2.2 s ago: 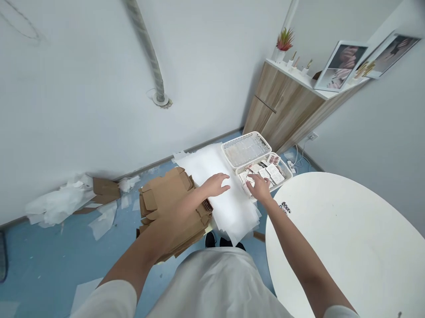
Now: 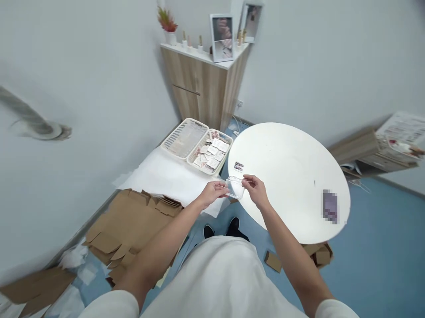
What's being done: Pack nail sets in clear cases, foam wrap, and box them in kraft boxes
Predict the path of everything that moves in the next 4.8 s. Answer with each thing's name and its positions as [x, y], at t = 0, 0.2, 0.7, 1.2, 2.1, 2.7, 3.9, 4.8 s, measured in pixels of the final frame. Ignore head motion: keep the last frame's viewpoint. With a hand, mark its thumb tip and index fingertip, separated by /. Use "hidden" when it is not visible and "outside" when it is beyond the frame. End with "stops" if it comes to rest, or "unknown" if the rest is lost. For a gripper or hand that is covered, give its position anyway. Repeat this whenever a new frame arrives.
clear plastic hinged case: [235, 187] [255, 193] [296, 200] [299, 197] [296, 203] [299, 205] [296, 201] [295, 199]
left hand: [231, 190]/[229, 188] [252, 198]/[248, 194] [291, 203]/[285, 196] [299, 197]/[296, 198] [293, 213]/[295, 194] [296, 215]/[294, 192] [293, 212]/[290, 191] [287, 211]/[284, 204]
right hand: [244, 181]/[244, 177] [269, 195]/[266, 190] [304, 206]/[302, 202] [305, 207]/[302, 199] [307, 214]/[307, 206] [303, 218]/[306, 203] [303, 213]/[302, 200] [307, 194]/[299, 203]

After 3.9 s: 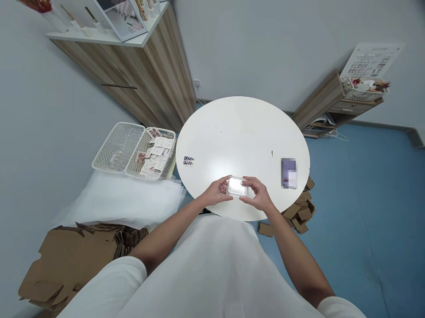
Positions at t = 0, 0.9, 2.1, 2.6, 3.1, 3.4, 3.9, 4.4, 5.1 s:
clear plastic hinged case: [237, 186] [239, 183] [235, 181] [236, 177] stops
card of dark press-on nails: [189, 161] [189, 161] [189, 161] [189, 161] [189, 161] [189, 161] [189, 162] [189, 163] [227, 180]
left hand: [233, 199]/[232, 176] [228, 200]/[229, 191] [227, 192]/[227, 184] [229, 190]/[228, 182] [229, 190]/[227, 180] [205, 182]/[203, 174] [185, 168]/[185, 156] [185, 169]/[187, 157] [221, 186]/[224, 173]
right hand: [241, 199]/[242, 184] [245, 176]/[242, 186] unknown

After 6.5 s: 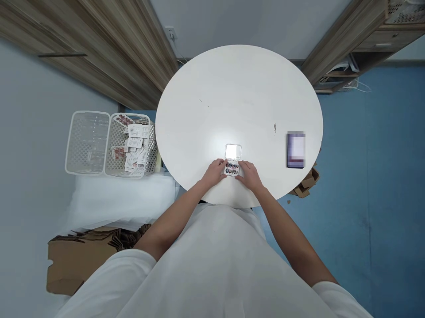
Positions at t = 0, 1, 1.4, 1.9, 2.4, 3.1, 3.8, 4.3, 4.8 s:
clear plastic hinged case: [232, 159] [233, 160] [231, 165] [238, 172] [238, 174] [241, 173] [217, 168] [171, 154] [168, 146]
card of dark press-on nails: [232, 169] [232, 168] [230, 173] [236, 180] [238, 175] [241, 174] [217, 169] [171, 154] [168, 147]
left hand: [225, 176]/[229, 161] [225, 174]/[223, 165] [223, 176]/[223, 169] [229, 182]/[228, 173] [230, 177]/[230, 170] [230, 175]/[231, 169] [213, 176]/[211, 169] [171, 160]/[167, 152] [170, 152]/[165, 145]
right hand: [236, 177]/[237, 162] [241, 177]/[242, 163] [239, 179]/[239, 167] [250, 168]/[246, 163] [250, 174]/[247, 169] [249, 180]/[251, 171] [222, 174]/[228, 165] [177, 160]/[182, 151] [172, 154]/[178, 143]

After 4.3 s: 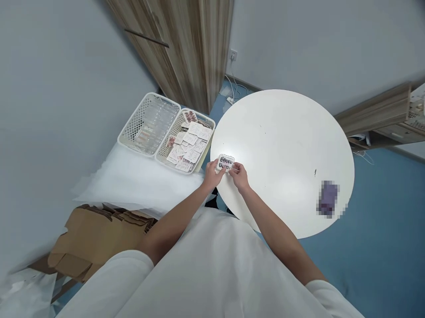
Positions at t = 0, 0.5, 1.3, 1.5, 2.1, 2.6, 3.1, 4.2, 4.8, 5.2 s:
clear plastic hinged case: [225, 163] [222, 154] stops
card of dark press-on nails: [225, 163] [221, 155] stops
white foam wrap sheet: [145, 183] [145, 183] [145, 183] [145, 183] [145, 183] [145, 183] [145, 183] [141, 181] [179, 161] [256, 182]
left hand: [225, 169]/[219, 159] [222, 160]/[215, 151] [199, 198]/[193, 190] [186, 197]/[179, 192] [176, 193]/[175, 190] [169, 192]/[175, 194] [173, 193]/[169, 190] [168, 191]/[174, 184] [196, 188]/[184, 184] [245, 192]/[236, 179]
right hand: [230, 171]/[234, 164] [224, 163]/[229, 154] [211, 190]/[208, 181] [195, 198]/[191, 189] [180, 194]/[174, 189] [171, 195]/[167, 187] [173, 179]/[175, 176] [165, 187]/[168, 181] [222, 171]/[222, 176] [290, 199]/[285, 200]

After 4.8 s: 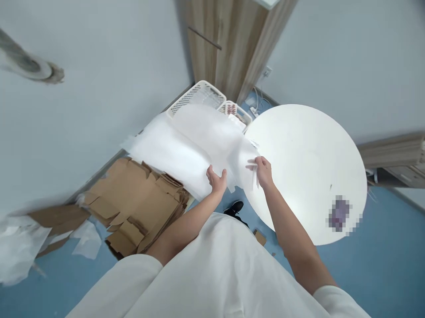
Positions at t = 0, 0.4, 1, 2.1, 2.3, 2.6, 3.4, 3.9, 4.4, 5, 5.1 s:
clear plastic hinged case: [251, 148] [251, 148] [251, 148] [251, 148] [251, 148] [251, 148] [250, 148] [272, 170] [291, 200] stops
card of dark press-on nails: [251, 148] [251, 148] [251, 148] [251, 148] [251, 148] [251, 148] [250, 147] [273, 170] [291, 202] stops
white foam wrap sheet: [218, 141] [273, 179] [289, 189] stops
left hand: [224, 171]/[212, 165] [266, 186]/[259, 173] [273, 195]/[275, 182] [275, 196]/[277, 187] [274, 196]/[277, 186] [275, 195]/[277, 186] [245, 153]/[242, 145] [264, 174]/[266, 168] [285, 204]/[286, 202] [280, 206]/[282, 200] [277, 208]/[279, 201]
right hand: [257, 157]/[254, 163] [310, 200]/[304, 201] [316, 200]/[315, 191] [290, 204]/[295, 194] [290, 203]/[295, 194] [291, 204]/[296, 194] [251, 157]/[255, 151] [275, 182]/[276, 173] [295, 215]/[292, 204] [286, 220]/[287, 210] [281, 224]/[281, 215]

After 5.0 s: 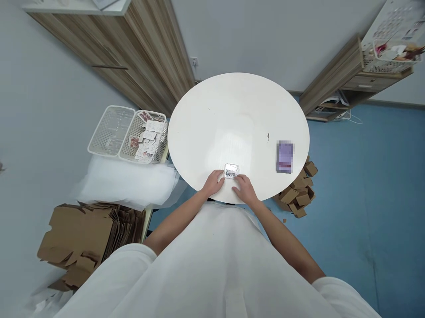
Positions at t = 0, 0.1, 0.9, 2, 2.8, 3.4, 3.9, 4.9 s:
clear plastic hinged case: [231, 171] [231, 171] [231, 171] [229, 172] [228, 180] [225, 175] [227, 173] [225, 171]
left hand: [222, 179]/[224, 172] [220, 182]/[223, 174] [215, 180]/[217, 182] [218, 177]/[225, 173] [222, 184]/[223, 181] [216, 169]/[215, 172] [215, 170]/[218, 163] [216, 169]/[218, 167]
right hand: [234, 188]/[233, 179] [232, 194]/[231, 186] [237, 196]/[239, 186] [238, 175]/[233, 173] [231, 187]/[232, 184] [237, 171]/[236, 172] [239, 174]/[240, 168] [233, 170]/[235, 170]

